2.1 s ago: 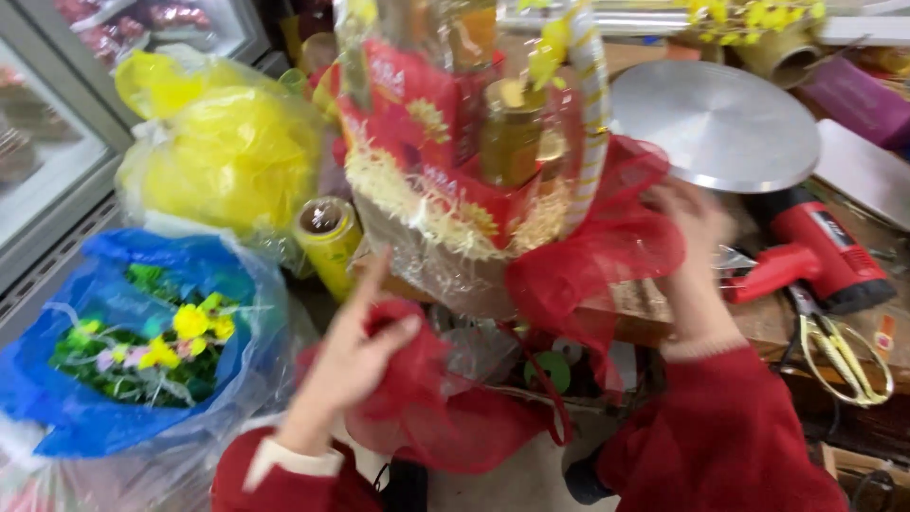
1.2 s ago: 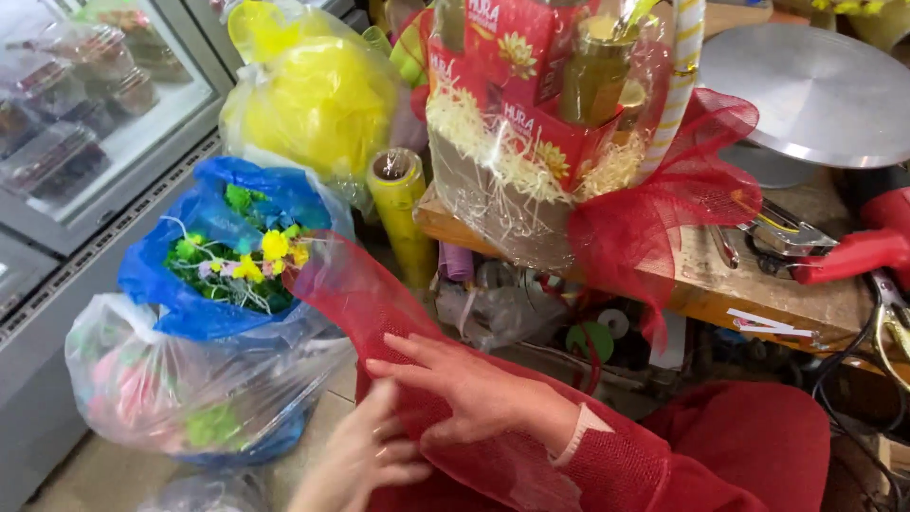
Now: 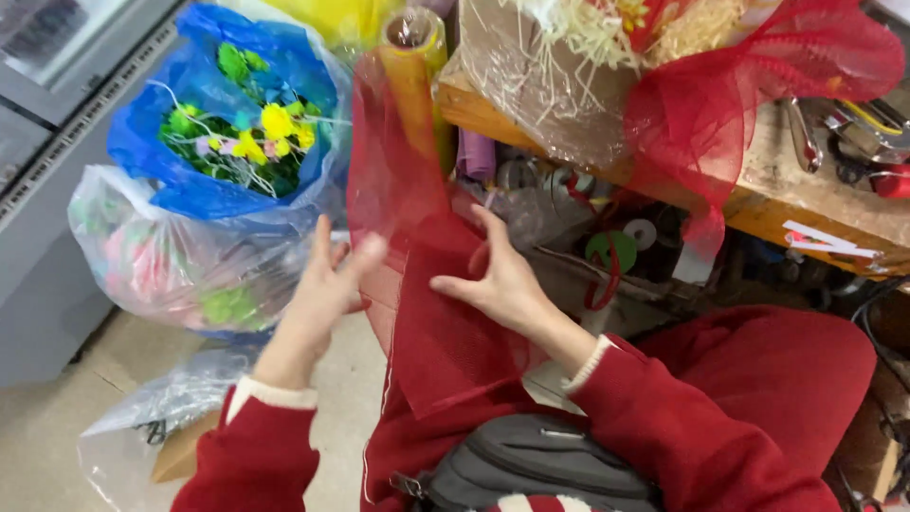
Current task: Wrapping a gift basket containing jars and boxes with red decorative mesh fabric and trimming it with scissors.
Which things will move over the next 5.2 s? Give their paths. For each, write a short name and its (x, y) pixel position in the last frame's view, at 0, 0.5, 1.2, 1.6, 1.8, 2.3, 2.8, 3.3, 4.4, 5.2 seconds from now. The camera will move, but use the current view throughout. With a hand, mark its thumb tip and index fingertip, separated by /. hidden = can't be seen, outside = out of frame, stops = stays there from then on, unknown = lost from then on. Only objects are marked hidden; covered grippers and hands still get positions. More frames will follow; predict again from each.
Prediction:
gift basket with jars and red boxes: (583, 57) (583, 57) (583, 57) (583, 57) (583, 57) (583, 57) (583, 57) (583, 57) outside outside
red mesh fabric strip: (434, 270) (450, 278) (429, 256) (419, 258) (418, 260) (420, 260) (417, 276) (407, 285) (616, 225) (636, 111)
left hand: (379, 240)/(323, 220) (405, 280)/(349, 213) (415, 318)/(404, 272) (420, 334)/(414, 304) (424, 340)/(418, 316) (432, 369)/(420, 335) (426, 334)/(424, 330) (388, 306)/(406, 324) outside outside
right hand: (434, 285)/(476, 208) (492, 263)/(482, 207) (474, 314)/(454, 246) (468, 328)/(467, 247) (465, 345)/(456, 289) (463, 354)/(466, 326) (467, 331)/(467, 310) (458, 362)/(449, 338) (642, 286)/(615, 257) (695, 108)/(691, 104)

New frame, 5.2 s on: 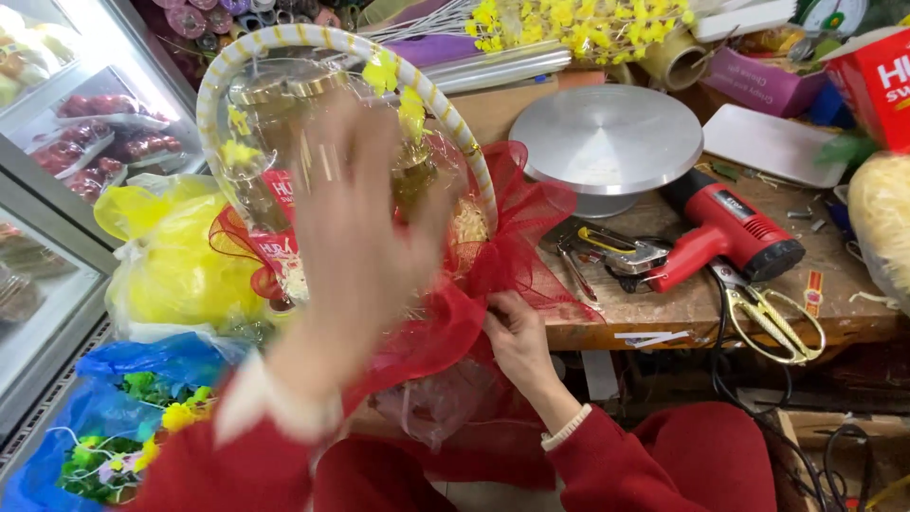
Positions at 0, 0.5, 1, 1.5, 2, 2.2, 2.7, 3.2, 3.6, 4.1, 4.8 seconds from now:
gift basket with jars and red boxes: (363, 199) (363, 199) (363, 199) (363, 199) (363, 199) (363, 199) (363, 199) (336, 200) (339, 206) (417, 211) (394, 221)
red mesh fabric strip: (419, 341) (388, 338) (383, 337) (376, 341) (377, 338) (380, 334) (374, 323) (370, 330) (370, 330) (370, 330) (387, 403)
metal staple gun: (611, 253) (611, 253) (590, 250) (632, 283) (496, 327) (500, 327) (491, 315) (585, 248) (617, 253) stops
left hand: (457, 180)/(409, 140) (463, 349)/(458, 317) (457, 338)/(460, 319) (457, 339)/(461, 322) (456, 339)/(461, 325) (459, 340)/(465, 322) (453, 339)/(455, 307) (245, 277)/(274, 284) (226, 245)/(276, 259) (273, 328)/(314, 327) (340, 441)/(351, 448)
right hand: (473, 311)/(470, 309) (465, 287)/(470, 286) (577, 265)/(604, 242) (601, 290)/(605, 263) (477, 359)/(485, 378) (475, 345)/(483, 360) (475, 320)/(471, 315) (571, 267)/(584, 234) (505, 250)/(507, 249) (570, 249)/(573, 251) outside

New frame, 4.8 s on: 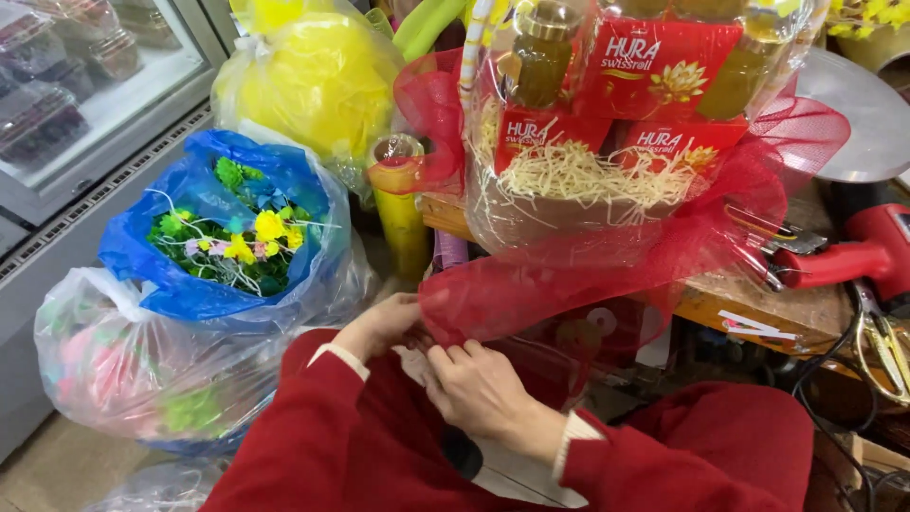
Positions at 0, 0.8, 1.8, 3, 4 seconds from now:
red mesh fabric strip: (540, 284) (580, 292) (614, 236) (657, 247) (657, 223)
left hand: (440, 305)/(444, 316) (468, 340)/(471, 292) (466, 251)/(480, 247) (553, 281)/(559, 266) (585, 256)/(566, 233)
right hand: (430, 370)/(443, 369) (464, 374)/(462, 363) (636, 262)/(665, 227) (642, 270)/(662, 220) (619, 294)/(628, 232)

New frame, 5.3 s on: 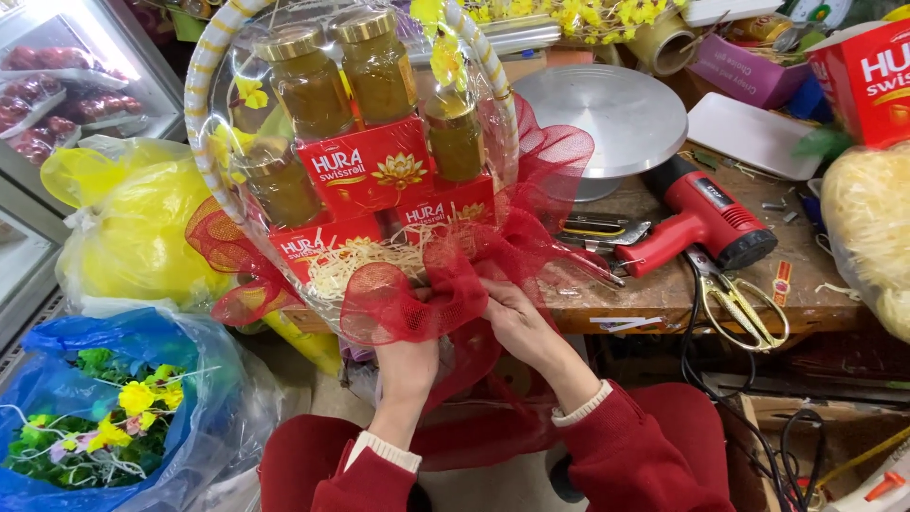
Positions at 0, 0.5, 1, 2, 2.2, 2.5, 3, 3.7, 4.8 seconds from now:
red mesh fabric strip: (434, 292) (445, 289) (448, 290) (451, 296) (446, 292) (447, 288) (448, 283) (420, 325) (424, 314)
metal staple gun: (600, 239) (584, 244) (592, 240) (648, 406) (555, 391) (489, 336) (490, 314) (632, 244) (630, 262)
left hand: (445, 302)/(439, 300) (448, 297)/(439, 299) (444, 290)/(436, 296) (443, 287)/(437, 293) (446, 291)/(439, 293) (443, 288)/(431, 301) (441, 284)/(434, 295) (370, 330)/(372, 324) (395, 337)/(367, 331)
right hand: (458, 288)/(431, 294) (581, 272)/(593, 222) (597, 300)/(575, 239) (683, 428)/(674, 388) (552, 417)/(545, 396) (478, 349)/(492, 353) (479, 325)/(489, 336) (600, 255)/(637, 231) (426, 351)/(425, 292)

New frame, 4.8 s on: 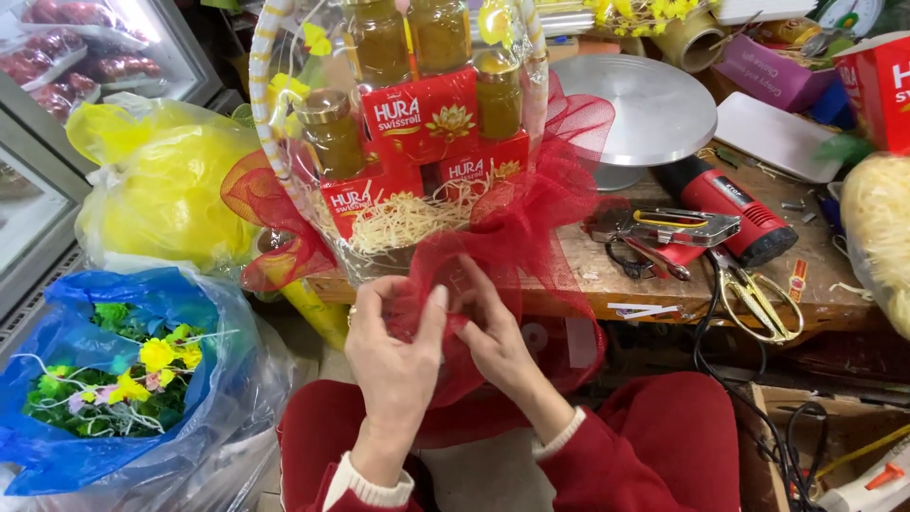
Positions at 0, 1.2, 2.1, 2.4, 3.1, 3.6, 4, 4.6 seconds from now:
red mesh fabric strip: (462, 277) (477, 245) (473, 246) (475, 237) (473, 239) (473, 239) (479, 252) (481, 265)
metal staple gun: (675, 232) (660, 230) (502, 323) (479, 294) (474, 291) (457, 291) (550, 307) (659, 232)
left hand: (439, 294)/(410, 287) (445, 263)/(451, 251) (441, 287)/(451, 255) (444, 286)/(453, 253) (421, 288)/(423, 252) (422, 286)/(424, 250) (412, 315)/(406, 305) (482, 342)/(467, 317)
right hand: (457, 316)/(459, 259) (616, 265)/(638, 213) (506, 363)/(509, 325) (469, 319)/(475, 299) (459, 311)/(474, 299) (442, 301)/(450, 295) (533, 314)/(555, 297) (556, 286)/(570, 261)

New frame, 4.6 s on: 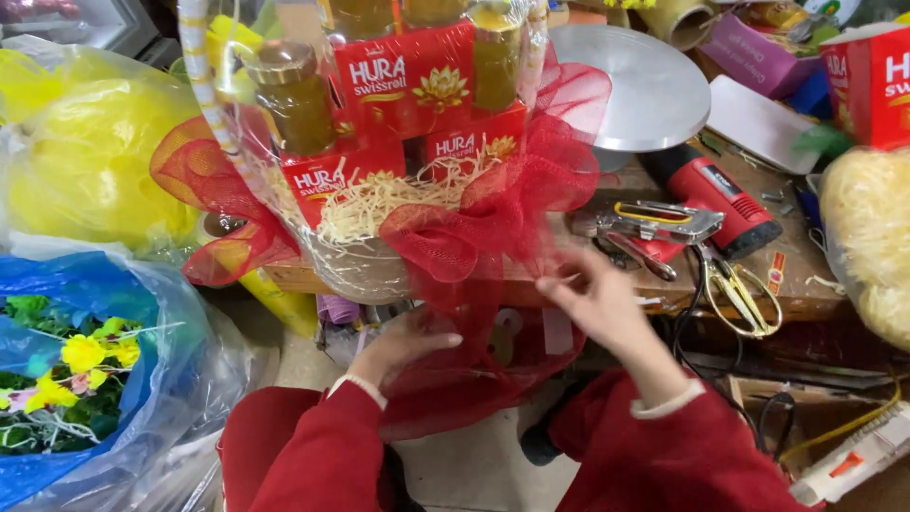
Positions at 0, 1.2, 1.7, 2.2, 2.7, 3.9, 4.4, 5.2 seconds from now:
red mesh fabric strip: (462, 256) (466, 265) (460, 255) (473, 257) (471, 256) (483, 257) (488, 252) (469, 260)
gold-handled scissors: (735, 292) (735, 292) (735, 292) (772, 374) (602, 314) (560, 319) (557, 333) (734, 367)
left hand: (462, 340)/(445, 310) (509, 329)/(484, 311) (498, 310)/(481, 291) (496, 308)/(484, 296) (494, 316)/(488, 298) (512, 336)/(503, 309) (513, 346)/(502, 310) (443, 374)/(451, 363)
right hand: (545, 282)/(559, 254) (496, 330)/(495, 325) (742, 302)/(762, 280) (767, 402)/(780, 389) (620, 369)/(627, 286) (582, 369)/(582, 294) (568, 376)/(571, 312) (748, 395)/(762, 383)

